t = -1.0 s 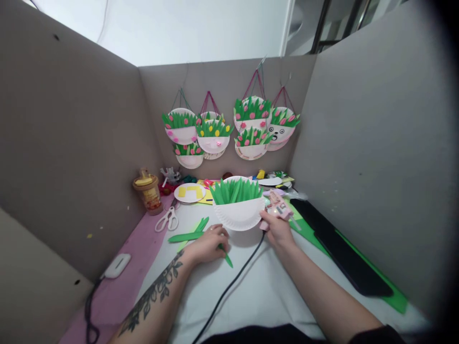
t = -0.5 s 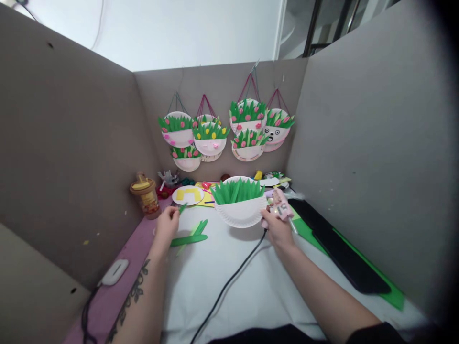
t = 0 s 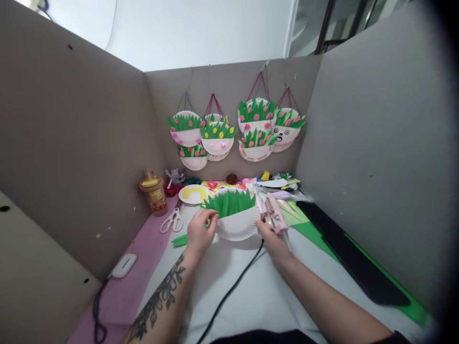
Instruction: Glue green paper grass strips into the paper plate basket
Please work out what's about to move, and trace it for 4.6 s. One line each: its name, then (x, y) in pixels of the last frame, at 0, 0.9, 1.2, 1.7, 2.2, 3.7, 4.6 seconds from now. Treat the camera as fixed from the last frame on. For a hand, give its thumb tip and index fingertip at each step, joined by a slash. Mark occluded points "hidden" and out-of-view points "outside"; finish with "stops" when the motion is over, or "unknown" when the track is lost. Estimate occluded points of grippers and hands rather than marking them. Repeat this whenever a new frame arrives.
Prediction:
paper plate basket with green grass: (233, 214) (231, 215) (233, 213) (232, 218) (232, 217) hidden (244, 209)
pink hot glue gun: (274, 215) (272, 219) (277, 219) (275, 219) (275, 217) hidden (285, 210)
green paper grass strip: (209, 204) (205, 205) (207, 205) (208, 208) (205, 208) (188, 207) (197, 218)
left hand: (215, 215)/(216, 215) (215, 215)/(215, 218) (214, 215)/(213, 219) (218, 218)/(220, 220) (219, 219)/(220, 216) (183, 210)/(185, 211) (192, 222)/(193, 220)

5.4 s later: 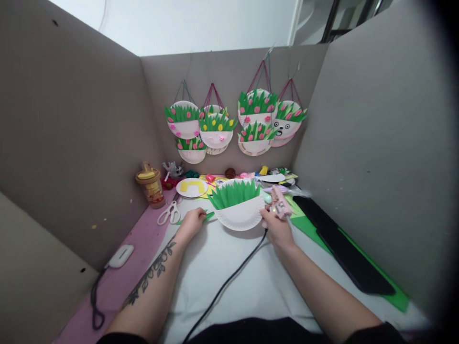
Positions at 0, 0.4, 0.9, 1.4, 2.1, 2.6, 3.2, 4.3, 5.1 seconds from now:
paper plate basket with green grass: (238, 204) (238, 204) (234, 208) (229, 216) (228, 220) (227, 223) (227, 223) (227, 223) (232, 222)
pink hot glue gun: (279, 204) (279, 204) (274, 206) (266, 210) (258, 218) (252, 224) (249, 226) (248, 231) (262, 207)
green paper grass strip: (209, 216) (205, 213) (194, 198) (205, 205) (218, 207) (222, 210) (222, 211) (221, 216) (216, 218)
left hand: (204, 217)/(207, 216) (201, 213)/(203, 213) (198, 201)/(196, 201) (217, 214)/(219, 218) (216, 208)/(215, 213) (219, 209)/(215, 217) (220, 210)/(216, 217) (218, 209)/(213, 217) (218, 215)/(213, 218)
right hand: (260, 208)/(265, 206) (261, 208)/(265, 207) (257, 211)/(261, 209) (251, 215)/(255, 213) unknown

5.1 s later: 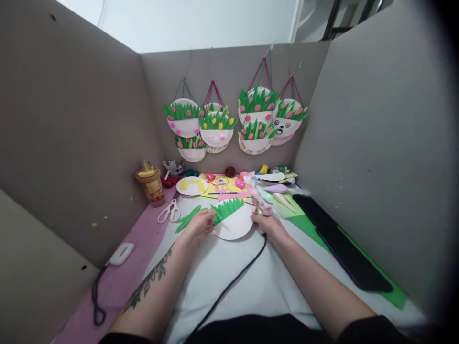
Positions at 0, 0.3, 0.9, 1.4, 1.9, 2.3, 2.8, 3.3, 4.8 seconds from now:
paper plate basket with green grass: (232, 220) (231, 219) (229, 216) (229, 217) (229, 217) (230, 216) (229, 216) (229, 216) (236, 204)
pink hot glue gun: (262, 205) (261, 206) (259, 207) (257, 207) (258, 207) (259, 206) (259, 206) (259, 206) (272, 203)
green paper grass strip: (216, 216) (214, 209) (215, 206) (211, 206) (211, 206) (210, 204) (210, 204) (210, 204) hidden
left hand: (218, 213)/(213, 216) (215, 208)/(211, 213) (216, 208)/(216, 213) (218, 215)/(220, 219) (219, 215)/(219, 218) (217, 214)/(219, 215) (218, 215)/(220, 216) (219, 215)/(220, 216) (187, 204)/(187, 207)

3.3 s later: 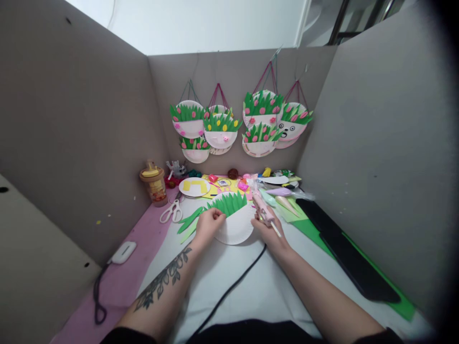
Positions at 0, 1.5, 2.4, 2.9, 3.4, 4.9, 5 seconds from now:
paper plate basket with green grass: (232, 218) (239, 206) (241, 201) (243, 199) (242, 201) hidden (241, 202)
pink hot glue gun: (263, 209) (276, 207) (283, 205) (284, 204) (283, 204) hidden (283, 204)
bunch of green paper strips: (189, 224) (189, 224) (189, 224) (195, 220) (197, 219) (187, 200) (190, 199)
left hand: (222, 216)/(223, 218) (190, 205)/(190, 208) (212, 220)/(215, 220) (192, 213)/(191, 213) (196, 215)/(193, 214) (195, 197)/(194, 199) (196, 197)/(196, 200)
right hand: (254, 219)/(255, 209) (260, 213)/(263, 213) (264, 208)/(268, 204) stops

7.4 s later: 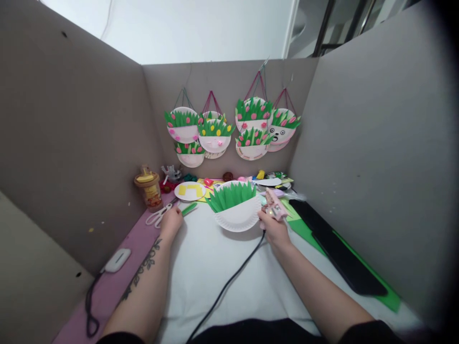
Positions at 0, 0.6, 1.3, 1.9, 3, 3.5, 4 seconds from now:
paper plate basket with green grass: (235, 206) (236, 203) (233, 215) (227, 209) (230, 202) (231, 200) (236, 165)
pink hot glue gun: (275, 205) (277, 205) (273, 206) (266, 208) (262, 213) (261, 209) (268, 198)
bunch of green paper strips: (189, 210) (182, 217) stops
left hand: (180, 214)/(183, 215) (208, 219)/(208, 212) (213, 219)/(207, 224) (206, 211)/(203, 217) (223, 225)/(221, 228) (232, 221)/(230, 224) (239, 184)/(237, 191)
right hand: (258, 210)/(262, 207) (259, 210)/(263, 206) (256, 211)/(259, 211) (252, 213)/(256, 212) (246, 216)/(249, 210) (248, 212)/(252, 210) (261, 201)/(265, 201)

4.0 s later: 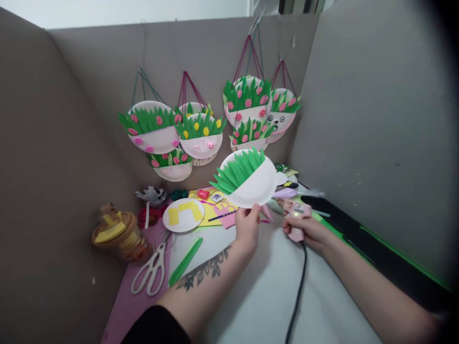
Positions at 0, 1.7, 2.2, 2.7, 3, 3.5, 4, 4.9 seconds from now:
paper plate basket with green grass: (246, 178) (254, 240) (258, 237) (249, 259) (241, 269) (228, 262) stops
pink hot glue gun: (296, 213) (298, 255) (303, 240) (295, 239) (289, 241) (279, 248) (281, 252) (281, 252)
left hand: (258, 205)/(256, 213) (267, 275)/(266, 269) (270, 286)/(265, 272) (226, 285)/(224, 286) (218, 290)/(220, 301) (204, 277)/(203, 297) (275, 313)/(273, 310) (281, 286)/(275, 273)
right hand: (286, 219)/(289, 215) (285, 273)/(278, 249) (289, 252)/(285, 232) (286, 249)/(283, 239) (284, 250)/(277, 245) (281, 262)/(274, 252) (320, 270)/(314, 271) (234, 184)/(234, 182)

